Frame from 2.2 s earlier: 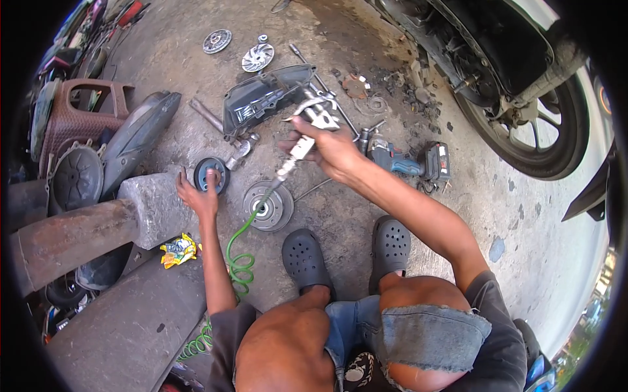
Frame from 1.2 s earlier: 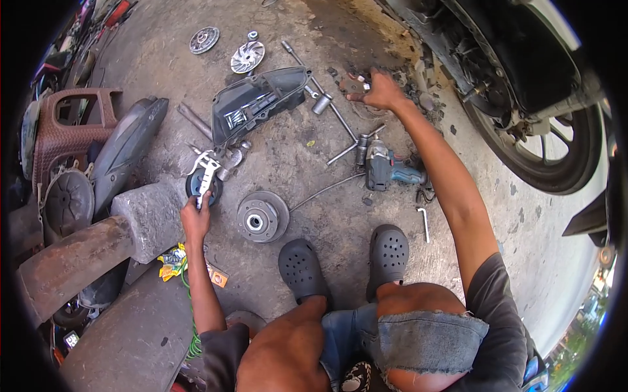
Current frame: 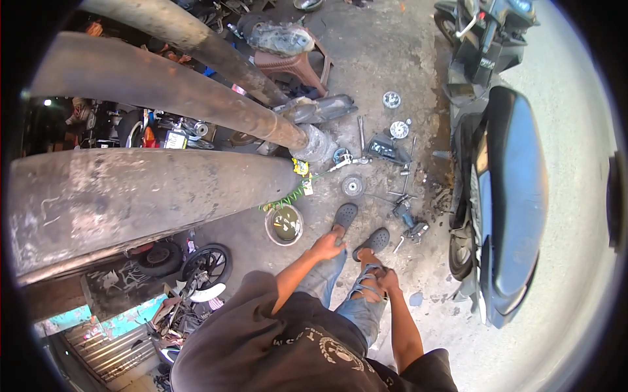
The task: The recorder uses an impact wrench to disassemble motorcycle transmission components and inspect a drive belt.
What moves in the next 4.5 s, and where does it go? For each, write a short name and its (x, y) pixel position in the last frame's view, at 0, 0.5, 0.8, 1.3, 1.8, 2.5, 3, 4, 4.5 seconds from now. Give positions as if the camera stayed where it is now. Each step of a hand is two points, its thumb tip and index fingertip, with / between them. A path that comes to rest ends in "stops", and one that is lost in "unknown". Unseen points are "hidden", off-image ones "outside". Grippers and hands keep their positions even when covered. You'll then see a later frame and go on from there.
metal variator ramp plate: (421, 176) (423, 178) (424, 179) (425, 181) (419, 179) (411, 148) (407, 100) (366, 91) (385, 130)
left hand: (346, 245)/(339, 237) (309, 277)/(302, 274) (324, 242)/(320, 243) (362, 240)/(348, 214) (364, 223)/(347, 202) (401, 145)/(402, 140) (403, 92)/(407, 76) (369, 80)/(371, 82) (397, 124)/(397, 122)
right hand: (377, 272)/(381, 270) (380, 295)/(386, 293) (393, 287)/(401, 283) (418, 188)/(427, 187) (416, 186)/(430, 180) (406, 169)/(425, 132) (460, 120)/(405, 90) (423, 134)/(418, 138) (418, 108)/(413, 124)

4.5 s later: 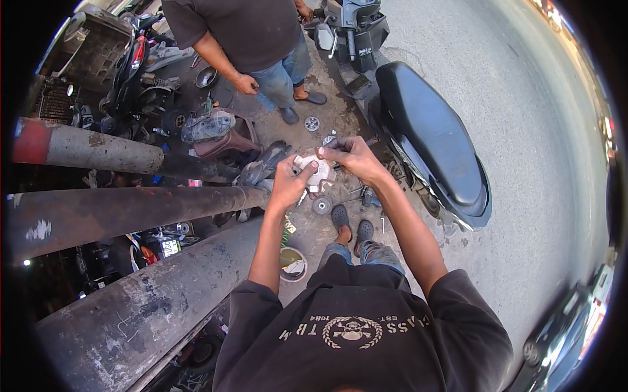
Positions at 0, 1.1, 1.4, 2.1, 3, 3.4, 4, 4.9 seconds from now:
metal variator ramp plate: (313, 171) (320, 178) (318, 174) (322, 180) (329, 187) (301, 194) (252, 203) (196, 173)
left hand: (317, 164)/(317, 161) (327, 170)/(324, 166) (323, 166)/(322, 160) (322, 178)/(311, 163) (331, 181)/(321, 169) (299, 192)/(297, 182) (230, 199)/(243, 186) (185, 177)/(193, 169)
right hand: (322, 150)/(326, 157) (331, 163)/(338, 164) (338, 152)/(344, 155) (351, 179)/(352, 168) (345, 188)/(348, 177) (350, 189)/(352, 186) (349, 154)/(361, 157) (221, 123)/(230, 126)

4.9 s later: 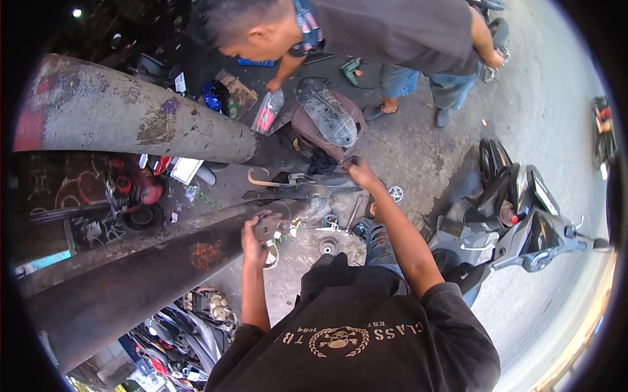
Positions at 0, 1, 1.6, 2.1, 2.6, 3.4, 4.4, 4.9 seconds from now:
metal variator ramp plate: (268, 226) (258, 232) (353, 220) (420, 185) (431, 139) (438, 94) (448, 208) (415, 209)
drive belt in clear bag with red label: (268, 112) (363, 54) (443, 164) (507, 185) (553, 183) (435, 175) (369, 252) (372, 229)
left hand: (255, 219)/(269, 214) (254, 226)/(267, 225) (349, 210)/(357, 194) (431, 183)/(432, 165) (479, 139)/(475, 137) (434, 102)/(436, 99) (440, 209)/(441, 207) (412, 210)/(414, 211)
right hand: (342, 161)/(344, 168) (357, 71)/(370, 64) (441, 156)/(435, 154) (500, 186)/(493, 183) (537, 193)/(533, 180) (423, 160)/(414, 167) (378, 230)/(374, 230) (380, 214)/(378, 217)

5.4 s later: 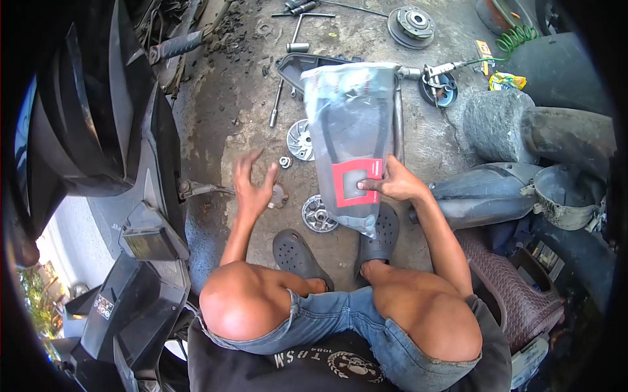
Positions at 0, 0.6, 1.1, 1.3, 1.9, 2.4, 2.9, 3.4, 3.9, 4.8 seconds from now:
drive belt in clear bag with red label: (351, 145) (325, 128) (362, 97) (369, 115) (352, 98) (298, 124) (299, 173) (321, 162) (377, 213) (337, 271)
left hand: (279, 168)/(264, 150) (322, 84)/(315, 93) (350, 91)/(359, 60) (360, 94)/(367, 62) (367, 78)/(357, 93) (307, 67)/(283, 91) (273, 68)/(260, 88) (314, 65)/(290, 71) (360, 288)/(348, 275) (358, 343)/(328, 336)
right hand: (362, 183)/(362, 166) (338, 162)/(349, 127) (359, 121)/(371, 98) (381, 111)/(388, 96) (346, 144)/(344, 122) (299, 170)/(314, 157) (281, 139)/(289, 140) (313, 145)/(334, 152) (378, 262)/(396, 256) (356, 338)/(369, 324)

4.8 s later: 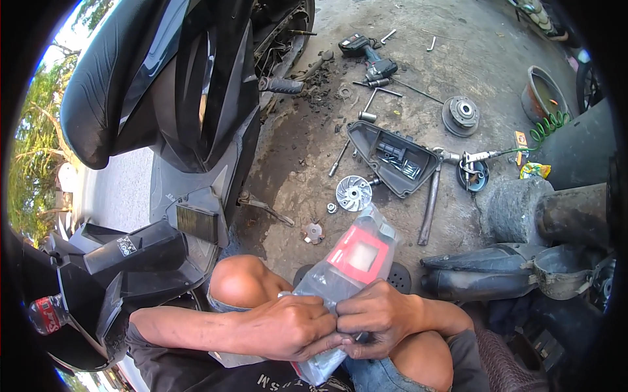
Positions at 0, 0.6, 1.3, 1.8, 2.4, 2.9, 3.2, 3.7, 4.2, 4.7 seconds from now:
drive belt in clear bag with red label: (345, 279) (342, 301) (310, 287) (328, 278) (408, 213) (413, 216) (398, 226) (362, 206) (368, 206) (368, 206)
left hand: (341, 344)/(319, 331) (297, 344)/(271, 347) (284, 344)/(287, 334) (311, 317)/(278, 308) (321, 201)/(354, 205) (318, 208)/(345, 217) (312, 213)/(322, 224) (301, 187)/(299, 198) (321, 237)/(313, 215) (330, 371)/(342, 307)
right hand: (341, 341)/(356, 329) (356, 315)/(390, 310) (337, 357)/(333, 333) (351, 305)/(358, 293) (436, 170)/(408, 152) (468, 180)/(443, 153) (451, 194)/(428, 187) (415, 200)/(416, 202) (482, 205)/(423, 199) outside

